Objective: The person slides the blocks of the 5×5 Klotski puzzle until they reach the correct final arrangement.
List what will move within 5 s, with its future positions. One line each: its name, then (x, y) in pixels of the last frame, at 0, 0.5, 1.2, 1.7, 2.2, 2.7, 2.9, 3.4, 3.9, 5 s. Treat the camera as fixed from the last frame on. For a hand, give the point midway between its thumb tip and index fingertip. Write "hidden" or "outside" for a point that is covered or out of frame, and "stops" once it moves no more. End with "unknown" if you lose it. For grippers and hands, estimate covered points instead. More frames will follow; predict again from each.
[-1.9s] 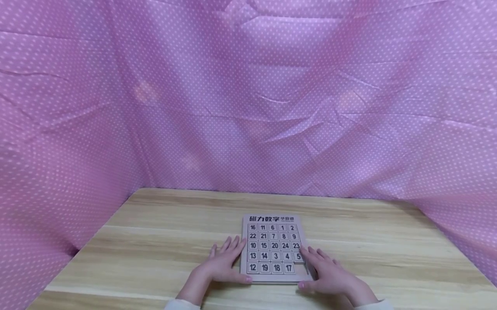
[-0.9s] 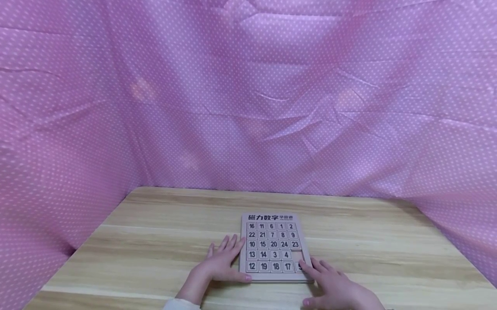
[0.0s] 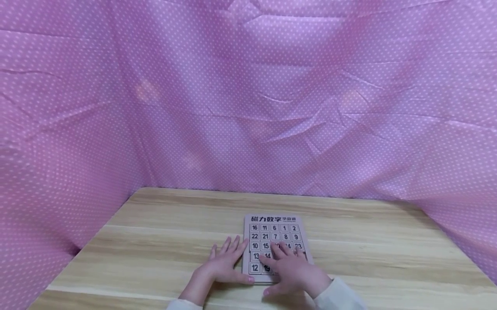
number 5 tile: hidden hidden hidden (311, 273) (302, 276) (298, 276) stops
number 4 tile: (300, 261) (300, 261) (300, 261) (300, 261) (300, 261) (311, 266) (310, 264) (313, 275) hidden hidden
number 14 tile: (268, 256) (279, 258) (285, 260) (295, 264) stops
number 13 tile: (256, 256) (267, 258) (281, 263) stops
number 12 tile: (255, 268) (255, 268) (256, 257) (272, 264) stops
number 19 tile: (267, 268) (267, 268) (267, 268) (267, 268) (259, 271) stops
right hand: (257, 275) (265, 279) (256, 277) (303, 284) (299, 289) (298, 279) (300, 274) (303, 286) (274, 280) (262, 289)

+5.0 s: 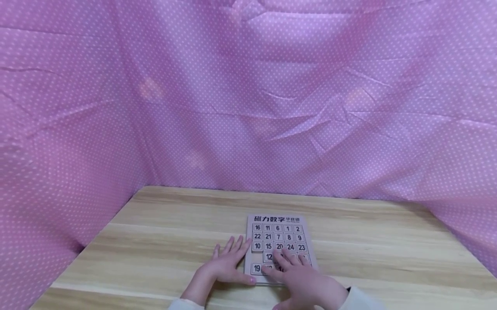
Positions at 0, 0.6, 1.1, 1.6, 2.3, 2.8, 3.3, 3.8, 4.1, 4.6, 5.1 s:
number 3 tile: (296, 259) (296, 259) (296, 259) (296, 259) (303, 257) (303, 261) (305, 270) hidden hidden hidden hidden
number 12 tile: (269, 257) (269, 257) (269, 257) (269, 257) (269, 257) (269, 257) (269, 257) (269, 257) (272, 258) (276, 259) (280, 258)
number 19 tile: (257, 268) (257, 257) (257, 256) (257, 256) (257, 256) (257, 256) (257, 256) (257, 256) (257, 257) (263, 257) (269, 258)
right hand: (261, 286) (257, 280) (281, 277) (308, 288) (297, 278) (299, 275) (303, 284) (280, 277) (257, 274) (264, 276) (267, 279)

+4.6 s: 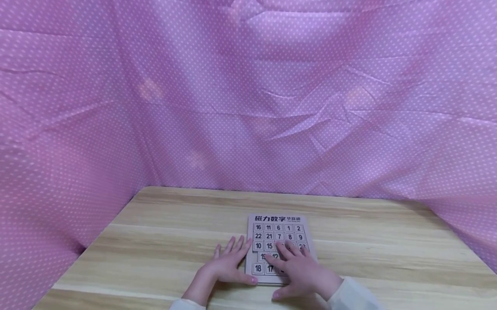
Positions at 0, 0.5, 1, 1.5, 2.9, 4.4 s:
number 14 tile: (292, 255) (292, 255) (292, 255) (292, 255) (308, 260) hidden
number 12 tile: (275, 257) (280, 257) hidden hidden (290, 258) (290, 258)
number 19 tile: (263, 257) (269, 257) (275, 258) stops
number 18 tile: (258, 269) (258, 269) (256, 261) (259, 259) stops
right hand: (264, 275) (267, 278) (256, 285) (259, 278) (299, 280) (256, 279)

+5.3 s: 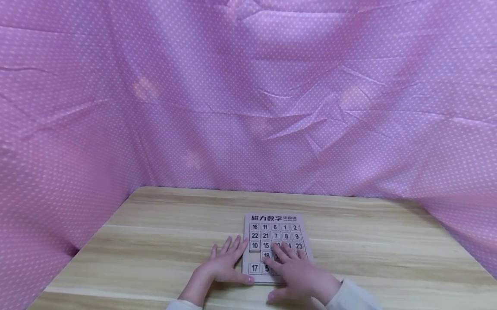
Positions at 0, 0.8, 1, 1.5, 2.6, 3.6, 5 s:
number 5 tile: (266, 269) (266, 269) (266, 269) (266, 269) (266, 269) (266, 269) (250, 261)
number 14 tile: hidden hidden hidden (303, 268) (291, 267) hidden hidden
number 17 tile: (255, 268) (255, 257) (255, 249) stops
right hand: (259, 277) (254, 274) (256, 272) (297, 276) (293, 268) (273, 268) (252, 280)

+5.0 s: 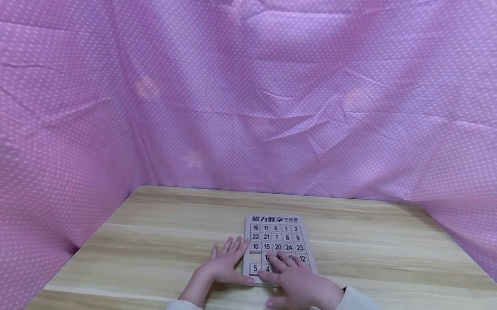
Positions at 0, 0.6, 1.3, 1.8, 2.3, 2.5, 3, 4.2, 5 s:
number 5 tile: (256, 269) (256, 258) (256, 258) (256, 258) (256, 258) (256, 258) (256, 258) (256, 258) hidden
number 4 tile: (267, 270) (267, 270) (267, 270) (256, 270) (256, 270) (256, 270) (256, 270) (256, 270) hidden
number 3 tile: hidden hidden (280, 271) (265, 273) stops
number 14 tile: hidden hidden (292, 271) (276, 272) stops
number 13 tile: hidden hidden (304, 272) (292, 272) (286, 271) stops
number 12 tile: (302, 258) (302, 258) (302, 258) (302, 259) (303, 259) (304, 264) (296, 270) stops
number 23 tile: (300, 247) (300, 247) (300, 247) (300, 247) (300, 249) (301, 252) (303, 259) hidden (304, 259)
number 15 tile: (267, 246) (267, 246) (267, 246) (267, 246) (267, 246) (267, 246) (267, 246) hidden (282, 248)
number 10 tile: (256, 246) (256, 246) (256, 246) (256, 246) (256, 246) (256, 246) (256, 246) hidden (267, 246)
right hand: (256, 287) (261, 273) (300, 282) (289, 282) (296, 260) (297, 264) (291, 268) unknown

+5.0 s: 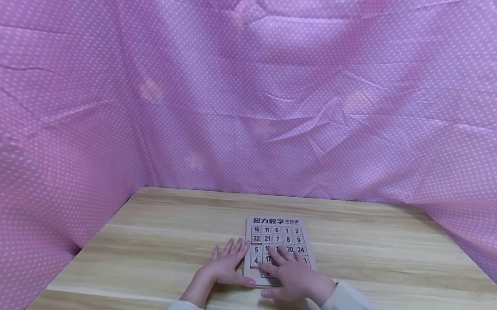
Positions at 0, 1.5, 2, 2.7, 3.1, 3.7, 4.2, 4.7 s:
number 5 tile: hidden (256, 244) (256, 244) (256, 244) (266, 245) stops
number 4 tile: hidden (255, 255) (255, 255) (255, 255) (255, 255) (255, 255) (256, 246) (255, 245)
number 3 tile: (268, 274) (268, 274) (268, 274) (268, 274) (268, 274) (254, 266) (256, 256) (255, 255)
number 10 tile: (267, 248) (267, 248) (267, 248) (267, 248) (276, 246) stops

